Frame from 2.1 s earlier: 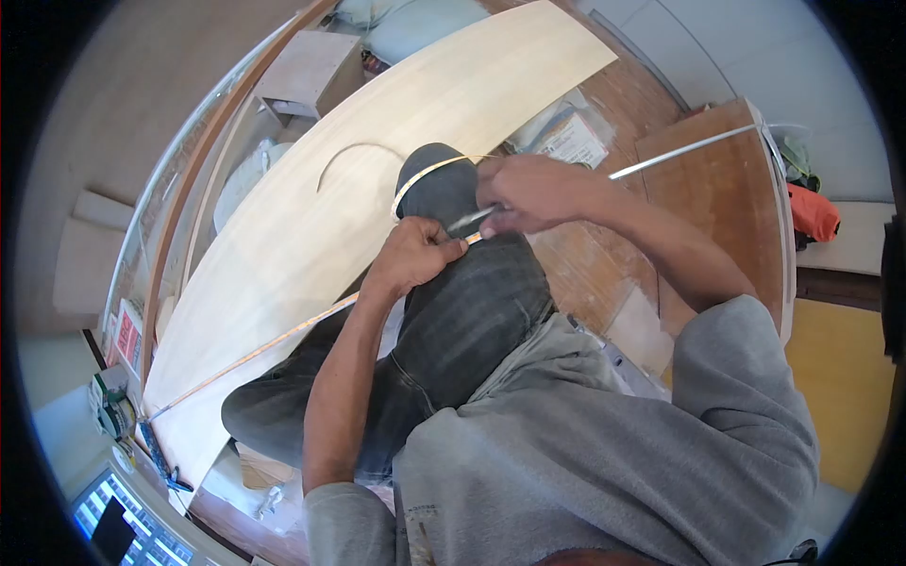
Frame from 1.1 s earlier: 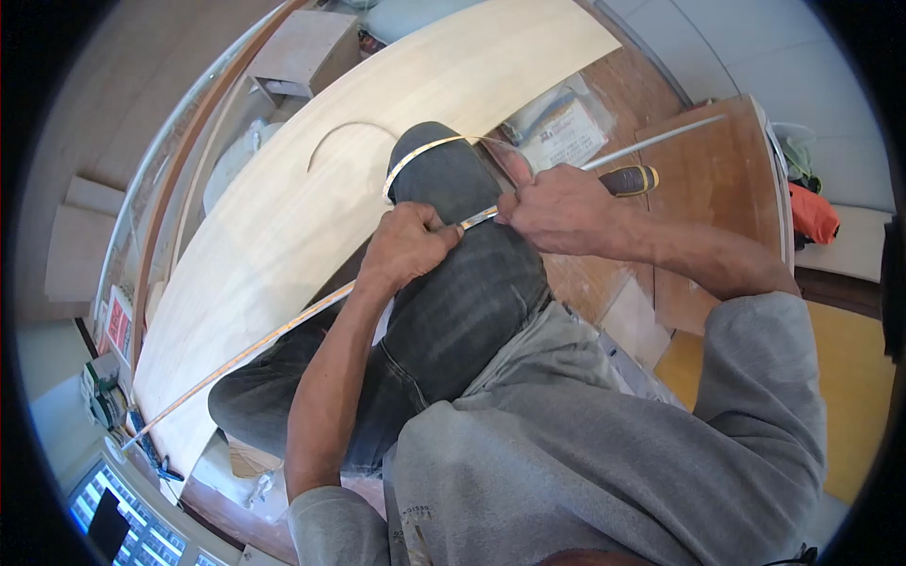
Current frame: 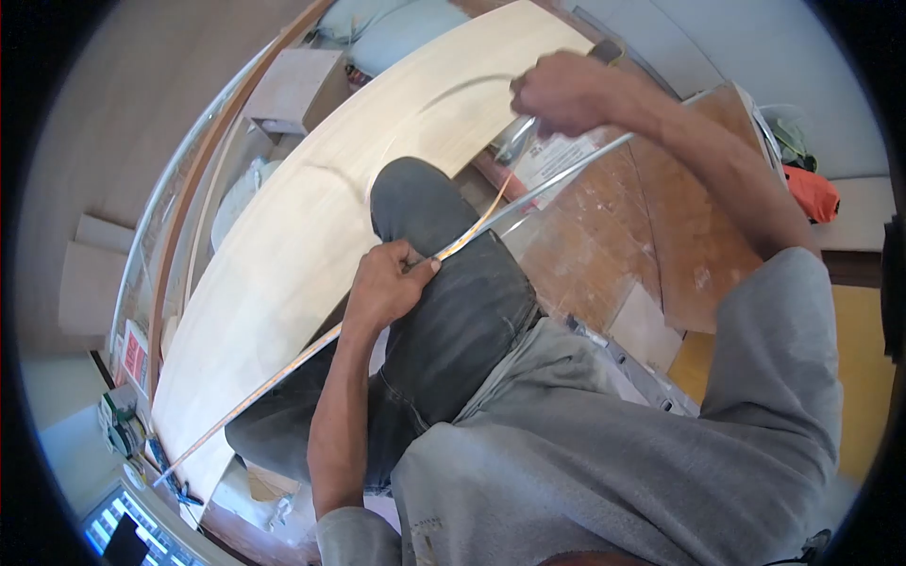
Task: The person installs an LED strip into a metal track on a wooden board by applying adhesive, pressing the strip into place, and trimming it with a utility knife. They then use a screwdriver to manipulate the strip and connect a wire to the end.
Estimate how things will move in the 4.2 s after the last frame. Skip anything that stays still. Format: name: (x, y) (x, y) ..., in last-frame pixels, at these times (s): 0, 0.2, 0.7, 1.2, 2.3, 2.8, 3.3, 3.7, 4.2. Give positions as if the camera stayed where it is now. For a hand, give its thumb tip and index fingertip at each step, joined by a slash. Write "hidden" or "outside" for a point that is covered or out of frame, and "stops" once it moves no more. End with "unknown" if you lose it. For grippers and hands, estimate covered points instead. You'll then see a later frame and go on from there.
long aluminium track: (446, 253) (461, 243) (460, 247) (438, 265) (439, 263) (449, 256) stops
screwdriver with black and yellow handle: (559, 92) (673, 14) (747, 138) (411, 126) (360, 116) (360, 116) (360, 116) hidden hidden
left hand: (434, 265)/(417, 270) (430, 269)/(412, 275) (434, 268)/(415, 274) (438, 272)/(420, 279) (433, 274)/(420, 278) (437, 269)/(427, 261) (444, 269)/(441, 256) (448, 269)/(443, 257) (449, 269)/(449, 260)
right hand: (550, 125)/(544, 109) (643, 32)/(643, 21) (743, 152)/(737, 130) (411, 141)/(406, 136) (508, 200)/(537, 186) (512, 277)/(514, 249) (487, 254)/(504, 242) (473, 266)/(488, 259) (484, 252)/(497, 239)

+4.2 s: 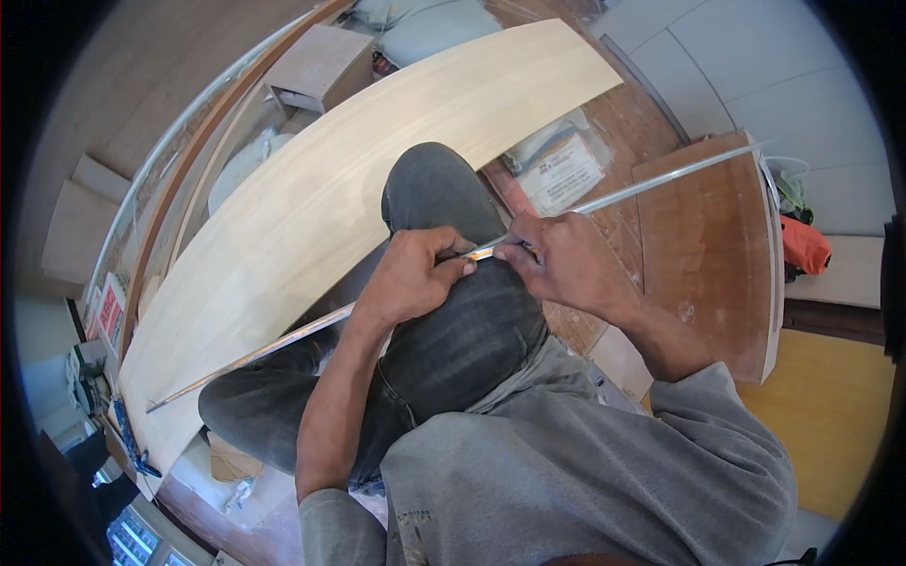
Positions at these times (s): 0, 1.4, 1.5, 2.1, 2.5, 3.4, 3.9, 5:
long aluminium track: (470, 253) (495, 237) (497, 238) (490, 242) (490, 242) (488, 242) (485, 241) (486, 228)
yellow and white LED strip: (478, 255) (496, 240) (498, 241) (495, 240) (494, 240) (494, 240) (491, 240) (491, 227)
left hand: (465, 265)/(466, 257) (486, 248)/(470, 244) (484, 248)/(468, 247) (473, 246)/(459, 250) (475, 246)/(458, 249) (476, 249)/(455, 250) (474, 253)/(457, 256) (483, 242)/(485, 236)
right hand: (507, 252)/(521, 243) (518, 247)/(531, 240) (526, 250)/(531, 237) (523, 240)/(531, 222) (525, 239)/(535, 223) (527, 240)/(529, 212) (518, 237)/(529, 232) (514, 225)/(519, 223)

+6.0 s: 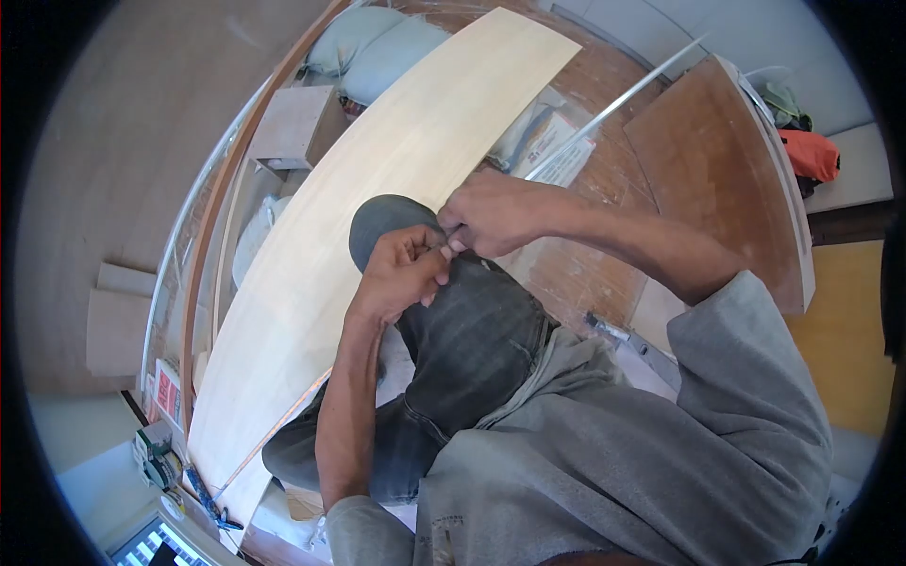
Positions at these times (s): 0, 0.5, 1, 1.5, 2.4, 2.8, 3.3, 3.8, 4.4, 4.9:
long aluminium track: (447, 249) (462, 242) (463, 238) (461, 242) (474, 222) (474, 226) (467, 230) (457, 238) (462, 258) (341, 194)
yellow and white LED strip: (447, 252) (470, 236) (477, 228) (477, 228) (488, 216) (477, 227) (469, 235) (460, 244) (485, 238) (346, 186)
left hand: (452, 252)/(448, 258) (454, 254)/(450, 259) (450, 254)/(446, 260) (450, 253)/(453, 258) (466, 230)/(466, 240) (470, 233)/(464, 244) (463, 240)/(461, 249) (448, 250)/(457, 253) (469, 255)/(479, 241) (333, 199)/(342, 198)
right hand: (462, 246)/(467, 237) (509, 215)/(493, 230) (518, 191)/(530, 182) (519, 187)/(524, 165) (557, 195)/(552, 181) (484, 211)/(490, 198) (494, 217)/(492, 221) (476, 234)/(485, 231) (418, 181)/(441, 179) (342, 124)/(350, 120)

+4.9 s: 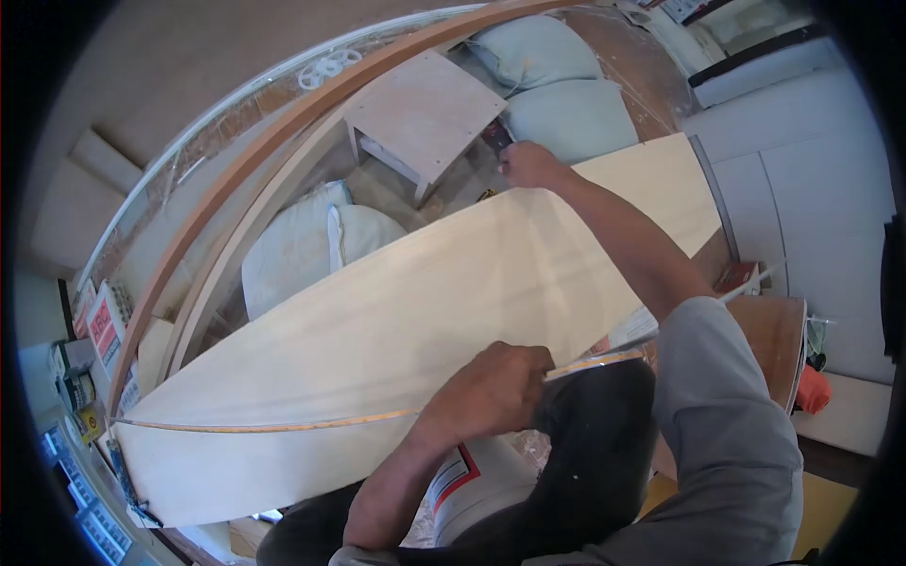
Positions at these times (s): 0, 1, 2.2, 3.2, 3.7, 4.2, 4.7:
long aluminium track: (545, 378) (479, 334) (488, 275) (479, 279) (478, 277) (616, 348) (647, 517)
yellow and white LED strip: (559, 372) (487, 326) (470, 279) (463, 282) (469, 277) (606, 350) (646, 519)
screwdriver with black and yellow handle: (486, 195) (486, 195) hidden hidden hidden (629, 432) (691, 478)
left hand: (534, 380)/(540, 377) (467, 343)/(471, 341) (446, 283)/(458, 284) (445, 283)/(454, 284) (449, 280)/(460, 283) (577, 372)/(585, 367) (626, 533)/(631, 522)
right hand: (501, 172)/(510, 170) (486, 246)/(488, 250) (542, 327)/(539, 312) (545, 335)/(543, 323) (544, 334)/(541, 323) (628, 423)/(625, 418) (679, 478)/(679, 451)

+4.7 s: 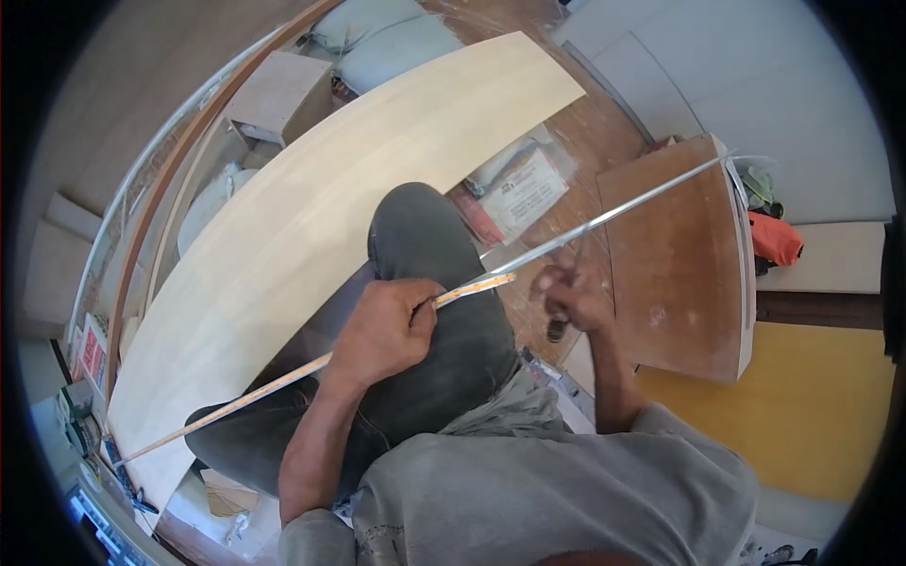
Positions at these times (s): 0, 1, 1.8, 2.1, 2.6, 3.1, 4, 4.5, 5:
long aluminium track: (456, 291) (468, 331) (446, 271) (418, 273) (399, 282) stops
yellow and white LED strip: (456, 294) (485, 319) (450, 271) (424, 272) (404, 279) stops
screwdriver with black and yellow handle: (569, 283) (730, 183) (494, 275) (467, 264) (469, 258) (457, 253) (442, 239) (441, 244) (431, 245)
left hand: (426, 310)/(439, 302) (371, 377)/(380, 381) (428, 289)/(437, 280) (398, 283)/(410, 268) (382, 292)/(383, 293) (381, 290)/(380, 290) (389, 290)/(388, 293) (391, 292)/(387, 296) (395, 285)/(388, 296)
right hand: (543, 281)/(532, 253) (724, 173)/(728, 167) (481, 279)/(458, 256) (458, 267)/(441, 253) (440, 271)/(433, 257) (440, 275)/(454, 257) (420, 270)/(443, 260) stops

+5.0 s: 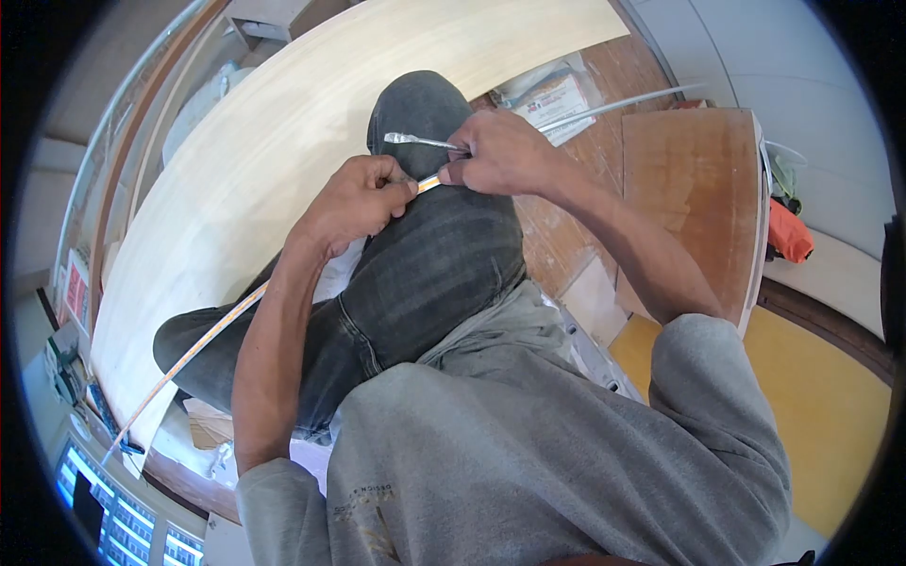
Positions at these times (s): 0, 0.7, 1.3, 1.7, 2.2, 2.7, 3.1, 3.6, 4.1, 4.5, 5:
long aluminium track: (426, 184) (431, 192) (436, 196) (445, 196) (451, 196) (445, 196) (454, 193) (456, 192) (456, 193) stops
yellow and white LED strip: (428, 184) (434, 191) (439, 194) (446, 195) (451, 196) (449, 195) (476, 187) (468, 187) stops
screwdriver with black and yellow handle: (464, 149) (487, 166) (486, 172) (485, 179) (488, 181) (489, 176) (563, 164) (583, 181) (589, 165) (594, 165) (584, 175)
left hand: (417, 189)/(406, 202) (417, 193)/(408, 209) (430, 211)/(423, 213) (428, 203)/(416, 214) (440, 199)/(428, 210) (431, 198)/(416, 207) (436, 200)/(419, 211) (439, 199)/(424, 210) stops
right hand: (448, 177)/(473, 169) (456, 184)/(492, 179) (467, 189)/(478, 180) (470, 192)/(480, 183) (469, 193)/(484, 187) (473, 187)/(486, 178) (531, 176)/(525, 137) (529, 204)/(531, 192) (536, 195)/(520, 171) (533, 201)/(525, 174) (544, 200)/(525, 175)

